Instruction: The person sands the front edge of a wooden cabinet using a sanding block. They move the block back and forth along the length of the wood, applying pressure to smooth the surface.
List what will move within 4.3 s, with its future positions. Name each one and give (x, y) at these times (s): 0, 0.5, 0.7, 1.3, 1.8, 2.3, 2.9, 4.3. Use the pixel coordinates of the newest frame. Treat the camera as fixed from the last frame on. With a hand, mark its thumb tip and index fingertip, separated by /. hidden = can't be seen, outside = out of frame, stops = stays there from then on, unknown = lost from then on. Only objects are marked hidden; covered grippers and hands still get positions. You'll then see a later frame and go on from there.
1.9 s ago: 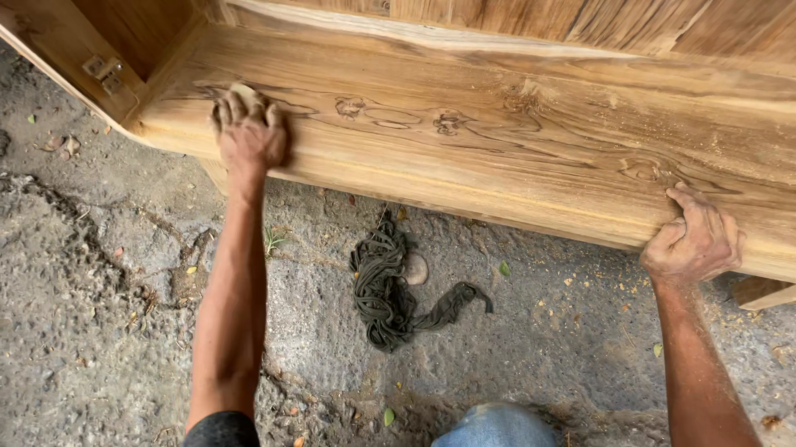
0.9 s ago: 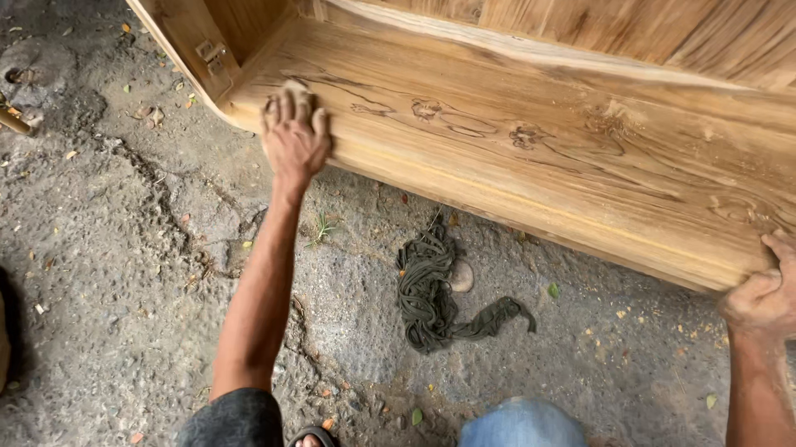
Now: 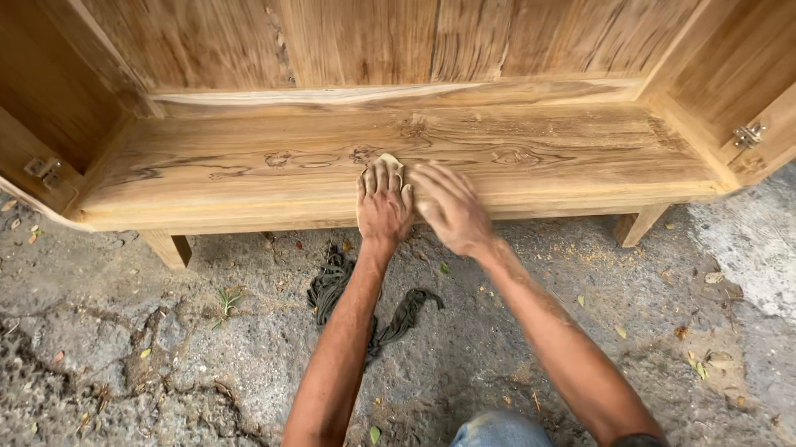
beige sandpaper pad: (387, 168) (537, 168) (422, 174) (493, 177) (584, 167) (701, 158) (599, 157) (590, 178)
left hand: (409, 193)/(398, 169) (332, 209)/(316, 188) (334, 206)/(318, 184) (327, 212)/(309, 187) (323, 211)/(304, 191) stops
right hand: (430, 201)/(421, 172) (519, 186)/(534, 185) (429, 204)/(432, 190) (486, 207)/(491, 187) (588, 191)/(582, 181) (670, 163)/(664, 161) (576, 172)/(568, 167) (571, 205)/(561, 198)

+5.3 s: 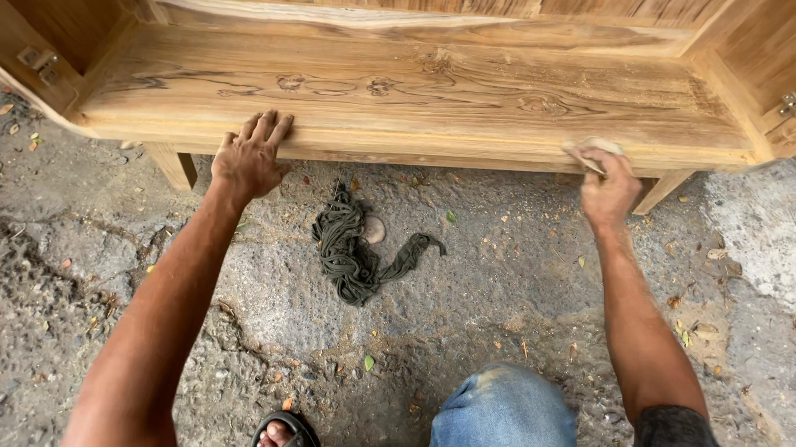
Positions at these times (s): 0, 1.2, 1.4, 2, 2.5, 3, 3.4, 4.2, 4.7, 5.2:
beige sandpaper pad: (592, 151) (497, 151) (572, 140) (558, 121) (733, 125) (607, 122) (660, 116) (426, 89) (390, 92) (418, 94)
left hand: (301, 171)/(299, 117) (269, 133)/(269, 112) (222, 127)/(215, 124) (240, 131)/(233, 117) (244, 220)/(245, 187) (347, 366)/(348, 339) (322, 336)/(330, 312) (354, 368)/(360, 351) (375, 243)/(380, 238) (429, 154)/(428, 131)
right hand: (574, 161)/(568, 151) (488, 158)/(484, 146) (537, 153)/(533, 144) (531, 139)/(541, 129) (688, 118)/(695, 121) (583, 128)/(582, 126) (620, 116)/(628, 117) (406, 111)/(417, 97) (384, 121)/(388, 107) (409, 130)/(411, 106)

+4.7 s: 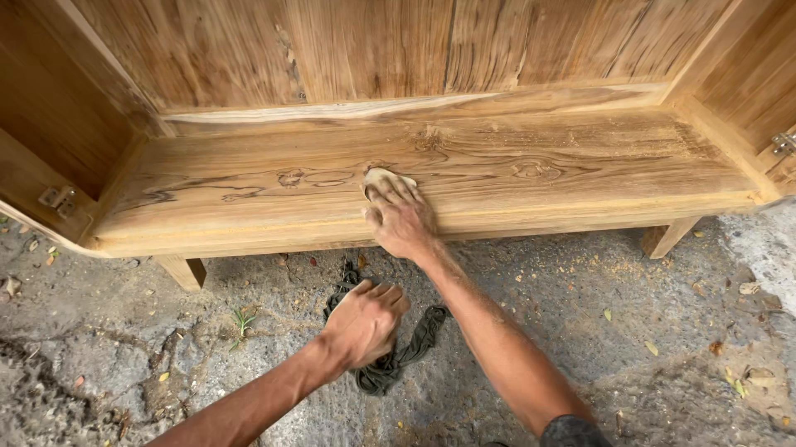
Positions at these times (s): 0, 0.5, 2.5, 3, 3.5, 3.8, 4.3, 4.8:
beige sandpaper pad: (386, 183) (412, 179) (153, 200) (109, 217) (135, 218) (433, 188) (398, 178) (578, 150)
left hand: (387, 336)/(392, 329) (431, 242)/(427, 218) (209, 190)/(201, 197) (153, 216)/(138, 204) (184, 206)/(168, 201) (454, 217)/(440, 193) (415, 205)/(414, 192) (320, 235)/(310, 207)
right hand: (383, 212)/(385, 195) (408, 213)/(407, 190) (527, 216)/(517, 195) (529, 215)/(523, 195) (529, 219)/(520, 199) (526, 215)/(518, 195) (407, 203)/(401, 182) (543, 159)/(557, 155)

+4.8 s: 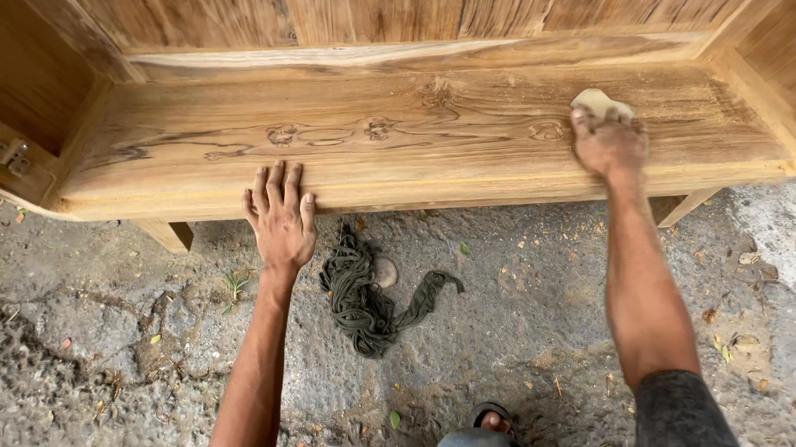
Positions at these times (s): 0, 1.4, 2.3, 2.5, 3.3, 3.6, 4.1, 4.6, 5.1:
beige sandpaper pad: (601, 108) (681, 143) (548, 160) (695, 151) (681, 147) (564, 158) (497, 164) (598, 140) (459, 163)
left hand: (313, 205)/(300, 174) (265, 222)/(232, 222) (282, 219)/(285, 212) (283, 215)/(284, 207) (282, 219)/(288, 218) (279, 219)/(285, 215) (285, 223)/(288, 220) (294, 227)/(291, 225) (282, 223)/(288, 220)
right hand: (561, 119)/(574, 114) (640, 159)/(633, 142) (535, 195)/(532, 171) (683, 156)/(680, 147) (654, 179)/(652, 160) (555, 194)/(554, 170) (492, 202)/(489, 182) (599, 176)/(593, 154) (458, 200)/(458, 176)

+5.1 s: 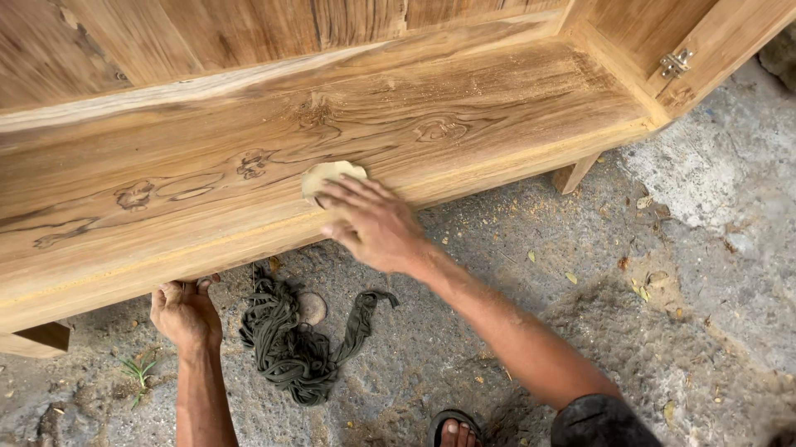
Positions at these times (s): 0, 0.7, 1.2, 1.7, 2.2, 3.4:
beige sandpaper pad: (332, 181) (537, 89) (313, 166) (295, 177) (277, 170) (326, 156)
left hand: (159, 284)/(167, 278) (166, 284)/(165, 280) (158, 286)/(162, 279) (153, 278)/(157, 268) (154, 279)/(160, 269) (120, 316)/(100, 315)
right hand: (339, 223)/(338, 195) (494, 110)/(501, 99) (319, 200)/(314, 180) (296, 214)/(298, 190) (280, 207)/(283, 183) (322, 187)/(327, 177)

